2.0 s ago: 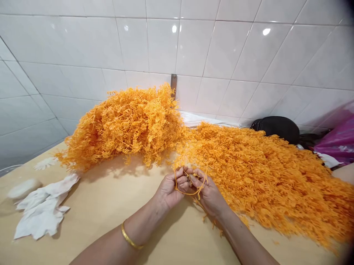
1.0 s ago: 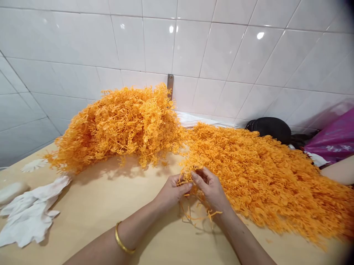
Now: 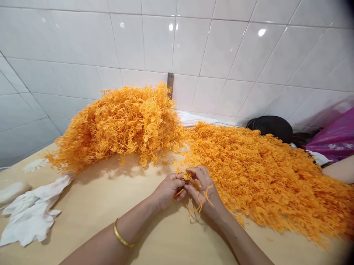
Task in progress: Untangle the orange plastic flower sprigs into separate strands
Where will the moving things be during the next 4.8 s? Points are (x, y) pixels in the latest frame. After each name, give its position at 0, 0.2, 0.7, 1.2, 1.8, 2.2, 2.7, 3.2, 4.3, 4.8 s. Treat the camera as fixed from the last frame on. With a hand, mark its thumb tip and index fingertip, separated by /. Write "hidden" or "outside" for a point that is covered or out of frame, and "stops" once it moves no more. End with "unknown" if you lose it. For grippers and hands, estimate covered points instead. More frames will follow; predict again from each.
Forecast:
orange plastic flower sprig: (192, 193) (192, 194) (189, 185) (192, 186) (190, 193) (191, 190) (189, 188) (189, 193) (186, 191) (182, 190)
left hand: (188, 185)/(189, 187) (192, 183)/(188, 188) (185, 185)/(185, 179) (189, 176)/(188, 178) (190, 181)/(187, 181) (190, 179)/(187, 175) (188, 180)/(188, 176) (186, 174)/(182, 177) (182, 171)/(182, 172) (177, 167)/(178, 169)
right hand: (190, 185)/(185, 172) (188, 186)/(186, 171) (195, 175)/(192, 178) (200, 172)/(201, 180) (187, 178)/(190, 179) (188, 177)/(191, 178) (191, 172)/(192, 176) (196, 169)/(196, 173) (191, 172)/(195, 175) (186, 178)/(189, 188)

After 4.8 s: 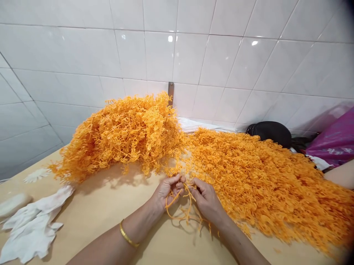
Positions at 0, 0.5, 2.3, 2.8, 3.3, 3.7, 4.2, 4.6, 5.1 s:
orange plastic flower sprig: (185, 199) (182, 200) (173, 209) (173, 210) (174, 213) (173, 209) (175, 206) (175, 207) (179, 208)
left hand: (180, 175)/(181, 178) (180, 176)/(174, 179) (194, 181)/(188, 184) (193, 181)/(190, 187) (196, 183)/(192, 191) (188, 173)/(192, 186) (194, 183)/(189, 184) (192, 179)/(188, 182) (199, 186)/(191, 188)
right hand: (189, 187)/(193, 197) (219, 179)/(221, 190) unknown

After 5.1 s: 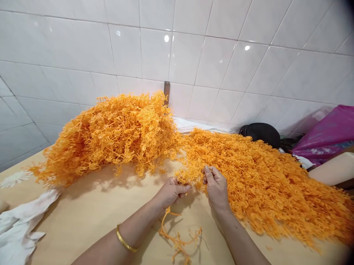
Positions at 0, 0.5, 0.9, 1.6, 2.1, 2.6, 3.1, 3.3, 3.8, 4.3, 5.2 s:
orange plastic flower sprig: (174, 210) (171, 213) (177, 214) (177, 212) (174, 211) (175, 215) (175, 223) (175, 220) (175, 217) (171, 224) (169, 220)
left hand: (194, 187)/(187, 189) (189, 182)/(183, 187) (195, 187)/(192, 193) (190, 181)/(183, 183) (189, 183)/(181, 182) (197, 187)/(190, 185) (200, 190)/(192, 189) (200, 190)/(197, 187) (198, 190)/(194, 186) (200, 197)/(190, 196) (191, 184)/(181, 186)
right hand: (204, 167)/(202, 176) (216, 163)/(216, 162) (201, 167)/(201, 169) (215, 165)/(216, 171) (207, 169)/(209, 163) (197, 171)/(199, 180) (222, 162)/(221, 166) (203, 168)/(202, 168) (196, 171)/(196, 179) (215, 163)/(214, 164) (218, 165)/(218, 166)

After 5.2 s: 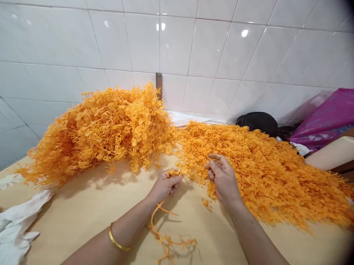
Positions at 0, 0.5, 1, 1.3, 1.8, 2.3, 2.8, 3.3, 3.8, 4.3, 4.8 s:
orange plastic flower sprig: (163, 212) (163, 209) (163, 213) (165, 212) (166, 207) (160, 201) (169, 210) (169, 209) (171, 209) (169, 212) (166, 215)
left hand: (185, 176)/(176, 179) (185, 179)/(181, 178) (188, 184)/(182, 186) (184, 182)/(186, 177) (180, 175)/(180, 172) (171, 166)/(172, 169) (176, 177)/(178, 177) (179, 177)/(176, 171) (188, 180)/(186, 175) (181, 179)/(182, 176) (185, 178)/(187, 181)
right hand: (212, 156)/(212, 157) (188, 170)/(191, 173) (214, 157)/(217, 164) (205, 161)/(204, 156) (196, 166)/(196, 173) (193, 173)/(192, 173) (191, 173)/(188, 173) (186, 174)/(187, 184) (196, 168)/(195, 174) (216, 157)/(214, 158) (186, 174)/(184, 172)

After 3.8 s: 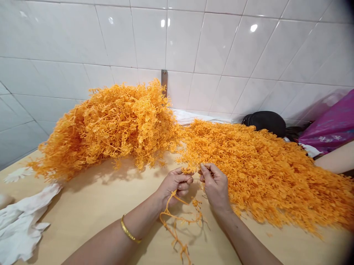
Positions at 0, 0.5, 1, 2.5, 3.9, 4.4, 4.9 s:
orange plastic flower sprig: (176, 208) (174, 211) (171, 213) (184, 220) (158, 201) (155, 191) (170, 190)
small orange plastic floret: (196, 203) (196, 203) (196, 203) (196, 203) (196, 203) (148, 216) (199, 214)
left hand: (193, 180)/(191, 175) (186, 178)/(187, 176) (190, 178)/(192, 181) (195, 175)/(187, 184) (162, 156)/(163, 161) stops
right hand: (202, 167)/(200, 174) (223, 156)/(220, 158) (191, 173)/(189, 171) (199, 168)/(198, 177) (187, 160)/(189, 156) (150, 245)/(146, 217) (197, 225)/(196, 205)

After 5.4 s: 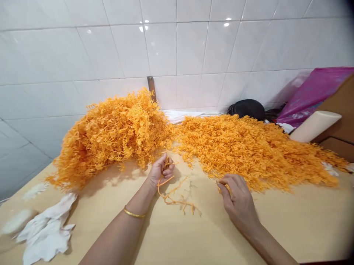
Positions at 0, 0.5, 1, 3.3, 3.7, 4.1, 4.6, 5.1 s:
orange plastic flower sprig: (173, 191) (176, 209) (181, 216) hidden hidden hidden hidden hidden
left hand: (167, 155)/(170, 163) (178, 174)/(177, 180) (173, 222)/(173, 189) (138, 134)/(144, 138) (118, 122)/(120, 110) (126, 132)/(126, 112) (125, 133)/(126, 114) (101, 108)/(103, 107)
right hand: (221, 186)/(219, 188) (218, 206)/(215, 209) (215, 207)/(212, 203) unknown

